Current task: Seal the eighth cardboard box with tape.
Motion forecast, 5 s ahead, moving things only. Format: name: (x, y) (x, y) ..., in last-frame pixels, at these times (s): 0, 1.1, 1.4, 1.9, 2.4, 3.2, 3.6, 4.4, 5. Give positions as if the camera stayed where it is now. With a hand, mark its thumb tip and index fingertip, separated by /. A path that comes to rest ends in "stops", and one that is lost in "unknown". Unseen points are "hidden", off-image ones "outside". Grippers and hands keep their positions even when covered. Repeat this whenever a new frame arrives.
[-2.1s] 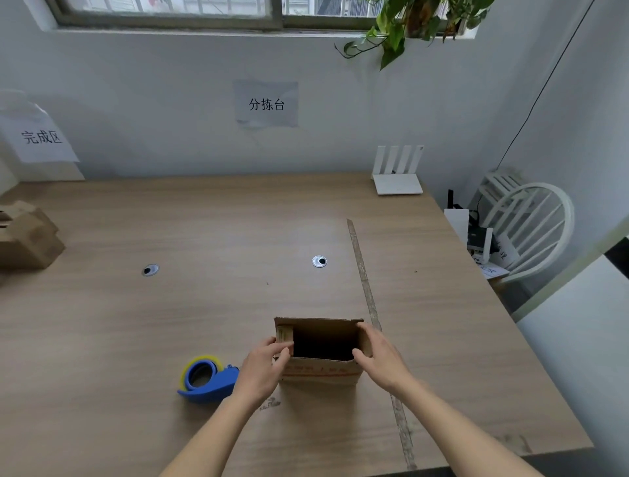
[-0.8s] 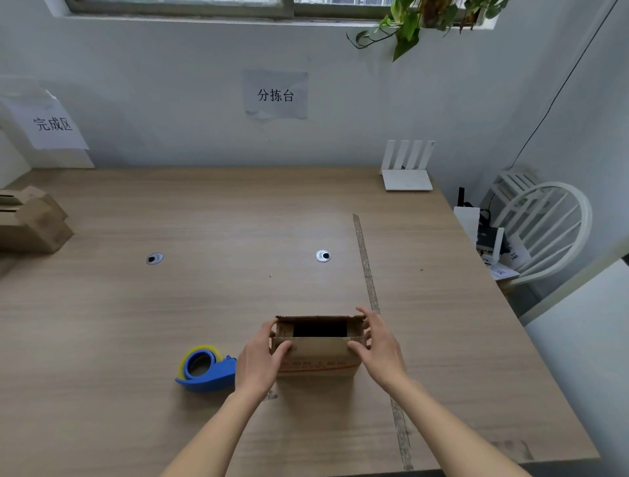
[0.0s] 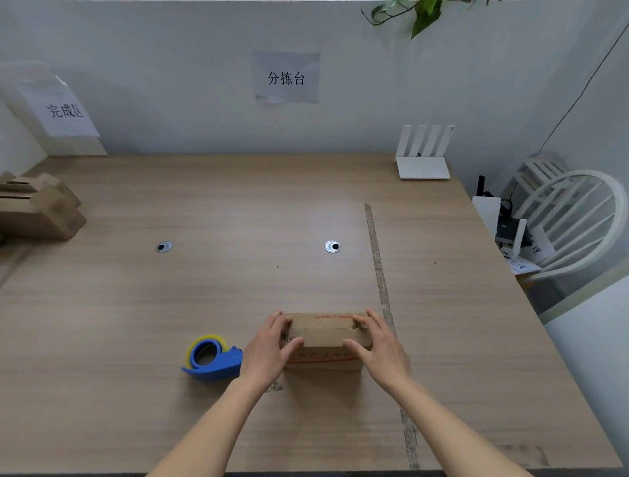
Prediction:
blue tape dispenser with yellowish roll: (213, 359) (229, 336) (294, 326) (311, 317) (314, 317) (312, 318) (315, 314) (322, 318) (322, 317)
left hand: (302, 336)/(291, 316) (247, 330)/(243, 304) (319, 314)/(306, 307) (338, 306)/(321, 311) (341, 310)/(324, 308) (340, 312)/(326, 306) (340, 304)/(316, 302) (352, 312)/(326, 307) (349, 310)/(327, 306)
right hand: (344, 339)/(352, 315) (340, 337)/(348, 313) (344, 336)/(348, 313) (360, 314)/(351, 312) (353, 311)/(339, 318) (345, 319)/(335, 322) (365, 311)/(361, 316) (366, 328)/(361, 329) (349, 316)/(355, 312)

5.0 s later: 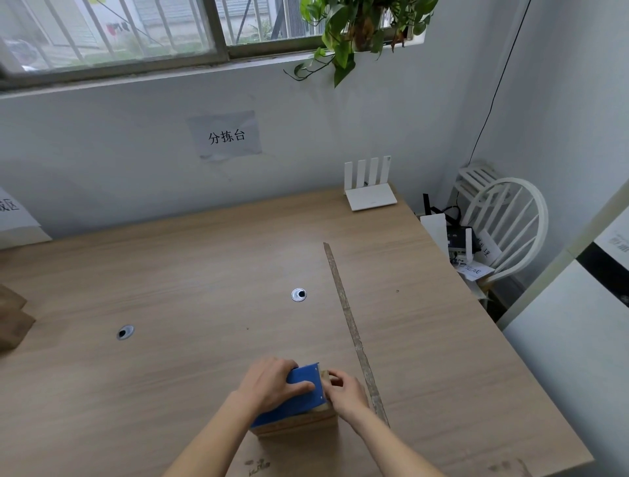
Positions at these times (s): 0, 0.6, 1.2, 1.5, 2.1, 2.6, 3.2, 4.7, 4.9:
brown cardboard box with red print: (297, 408) (283, 409) (271, 408) (265, 405) (266, 404) (262, 404) (257, 399) (244, 370) (249, 367)
blue tape dispenser with yellowish roll: (288, 395) (247, 407) (184, 437) (192, 429) (179, 417) (199, 414) (204, 413) (180, 419) (180, 419)
left hand: (313, 380)/(294, 377) (270, 390)/(246, 395) (204, 420)/(177, 428) (210, 412)/(184, 421) (198, 401)/(171, 405) (210, 401)/(186, 405) (214, 399)/(194, 404) (249, 406)/(250, 367) (256, 400)/(256, 364)
right hand: (319, 379)/(325, 370) (311, 377)/(317, 366) (312, 374)/(320, 361) (309, 375)/(316, 363) (310, 376)/(318, 363) (313, 387)/(308, 361) (228, 394)/(243, 376) (255, 409)/(262, 366) (268, 403)/(270, 368)

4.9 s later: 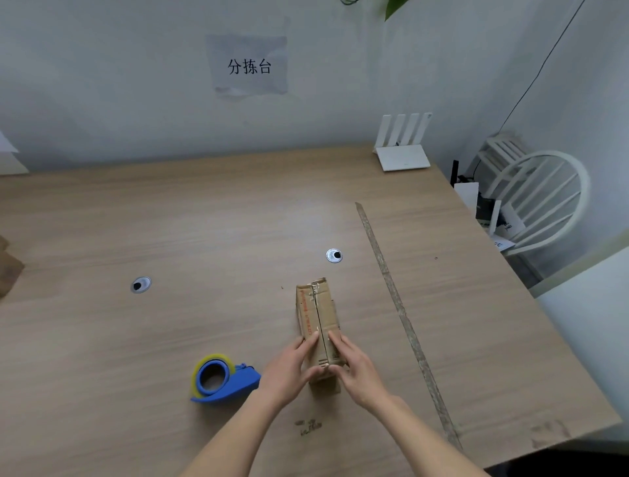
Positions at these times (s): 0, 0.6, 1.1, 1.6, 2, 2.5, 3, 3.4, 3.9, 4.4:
brown cardboard box with red print: (319, 330) (304, 332) (291, 327) (295, 323) (294, 330) (294, 331) (294, 332) (298, 332) (306, 330) (303, 332)
blue tape dispenser with yellowish roll: (224, 380) (224, 380) (224, 380) (224, 380) (224, 380) (225, 377) (253, 367) (262, 367) (265, 364) (263, 371)
left hand: (323, 365)/(317, 327) (277, 375)/(267, 339) (285, 370)/(274, 337) (293, 355)/(284, 321) (284, 356)/(273, 326) (244, 386)/(240, 357) (270, 358)/(270, 342) (281, 357)/(282, 343) (290, 351)/(288, 338) (289, 358)/(287, 347)
right hand: (330, 367)/(331, 331) (317, 355)/(318, 322) (292, 361)/(301, 341) (299, 344)/(309, 314) (305, 348)/(299, 323) (309, 348)/(295, 333) (293, 339)/(283, 338) (295, 347)/(295, 350) (319, 339)/(320, 345) (321, 347)/(321, 353)

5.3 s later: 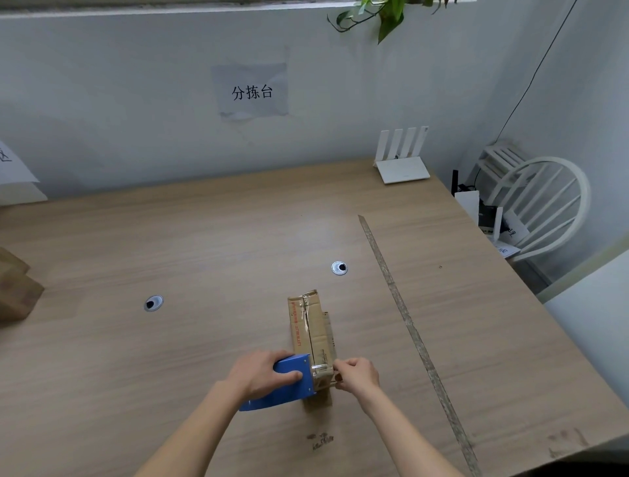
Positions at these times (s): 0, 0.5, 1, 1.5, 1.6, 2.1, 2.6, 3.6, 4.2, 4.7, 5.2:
brown cardboard box with red print: (312, 343) (311, 342) (309, 343) (307, 344) (306, 343) (308, 342) (302, 343) (331, 336) (314, 342) (313, 342) (310, 346)
blue tape dispenser with yellowish roll: (278, 384) (282, 385) (260, 391) (250, 394) (249, 398) (246, 397) (241, 399) (235, 404) (235, 404) (241, 402) (274, 382)
left hand: (302, 369)/(300, 356) (306, 372)/(303, 359) (284, 374)/(271, 369) (274, 376)/(267, 379) (273, 378)/(266, 385) (280, 381)/(260, 378) (260, 399)/(256, 372) (333, 377)/(313, 331) (310, 369)/(298, 337) (268, 406)/(253, 375) (288, 380)/(288, 361)
right hand: (333, 365)/(332, 373) (315, 363)/(330, 349) (315, 364)/(329, 350) (315, 364)/(329, 350) (315, 364)/(328, 349) (317, 363)/(331, 349) (300, 383)/(315, 354) (351, 339)/(355, 315) (325, 360)/(327, 327) (325, 360)/(328, 330) (313, 354)/(306, 342)

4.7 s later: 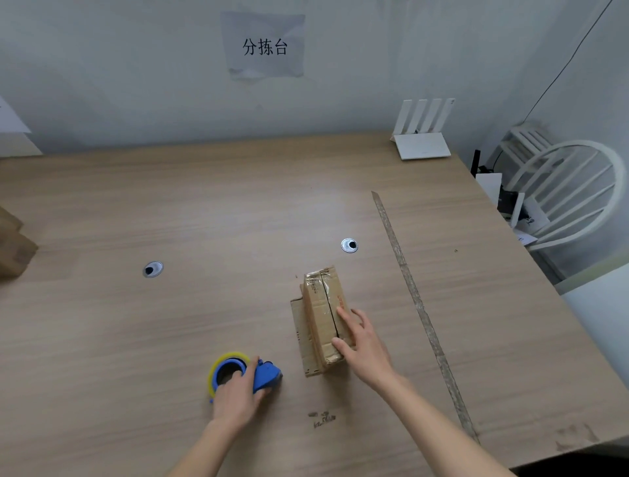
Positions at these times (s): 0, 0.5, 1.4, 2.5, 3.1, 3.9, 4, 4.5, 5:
brown cardboard box with red print: (322, 321) (320, 324) (340, 311) (318, 332) (318, 332) (318, 332) (318, 332) (318, 332) (314, 338)
blue tape dispenser with yellowish roll: (243, 377) (282, 361) (328, 350) (311, 376) (313, 388) (309, 387) (310, 388) (309, 390) (280, 414)
left hand: (270, 382)/(255, 349) (296, 359)/(296, 339) (339, 346)/(334, 329) (328, 365)/(318, 342) (331, 373)/(313, 341) (328, 371)/(316, 341) (328, 371)/(315, 341) (328, 372)/(316, 342) (297, 387)/(287, 394)
right hand: (333, 339)/(338, 308) (322, 333)/(315, 320) (339, 330)/(343, 336) (344, 341)/(347, 349) (349, 343)/(355, 352) (355, 345)/(356, 353) (354, 343)/(354, 350) (352, 343)/(368, 317) (331, 351)/(329, 336)

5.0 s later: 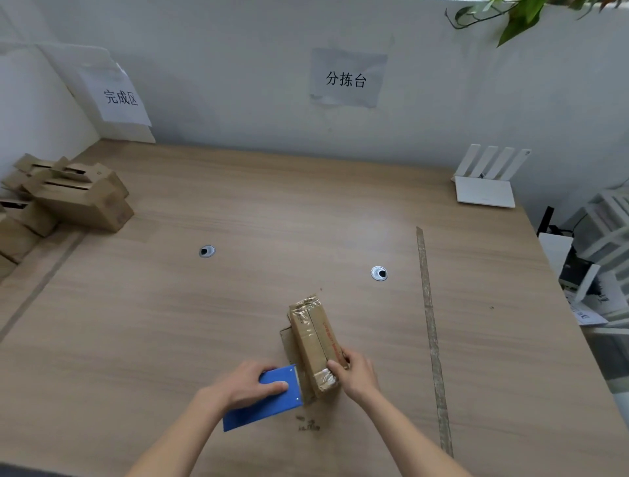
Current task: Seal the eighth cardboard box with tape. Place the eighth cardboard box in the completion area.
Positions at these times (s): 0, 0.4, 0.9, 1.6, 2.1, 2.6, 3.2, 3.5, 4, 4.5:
brown cardboard box with red print: (314, 347) (316, 344) (310, 343) (309, 343) (319, 284) (325, 210) (233, 228) (92, 268) outside outside
blue tape dispenser with yellowish roll: (263, 398) (283, 397) (253, 388) (236, 384) (236, 384) hidden hidden hidden hidden hidden
left hand: (286, 383)/(278, 387) (304, 380)/(294, 373) (277, 380)/(269, 357) (301, 349)/(291, 339) (302, 296)/(308, 287) (331, 237)/(302, 213) (225, 255)/(172, 207) (85, 277)/(31, 225) outside outside
right hand: (327, 364)/(331, 351) (329, 364)/(330, 351) (303, 375)/(336, 347) (333, 347)/(323, 357) (331, 299)/(334, 281) (365, 206)/(350, 218) (267, 231)/(287, 153) (125, 258)/(137, 211) outside (31, 234)/(24, 213)

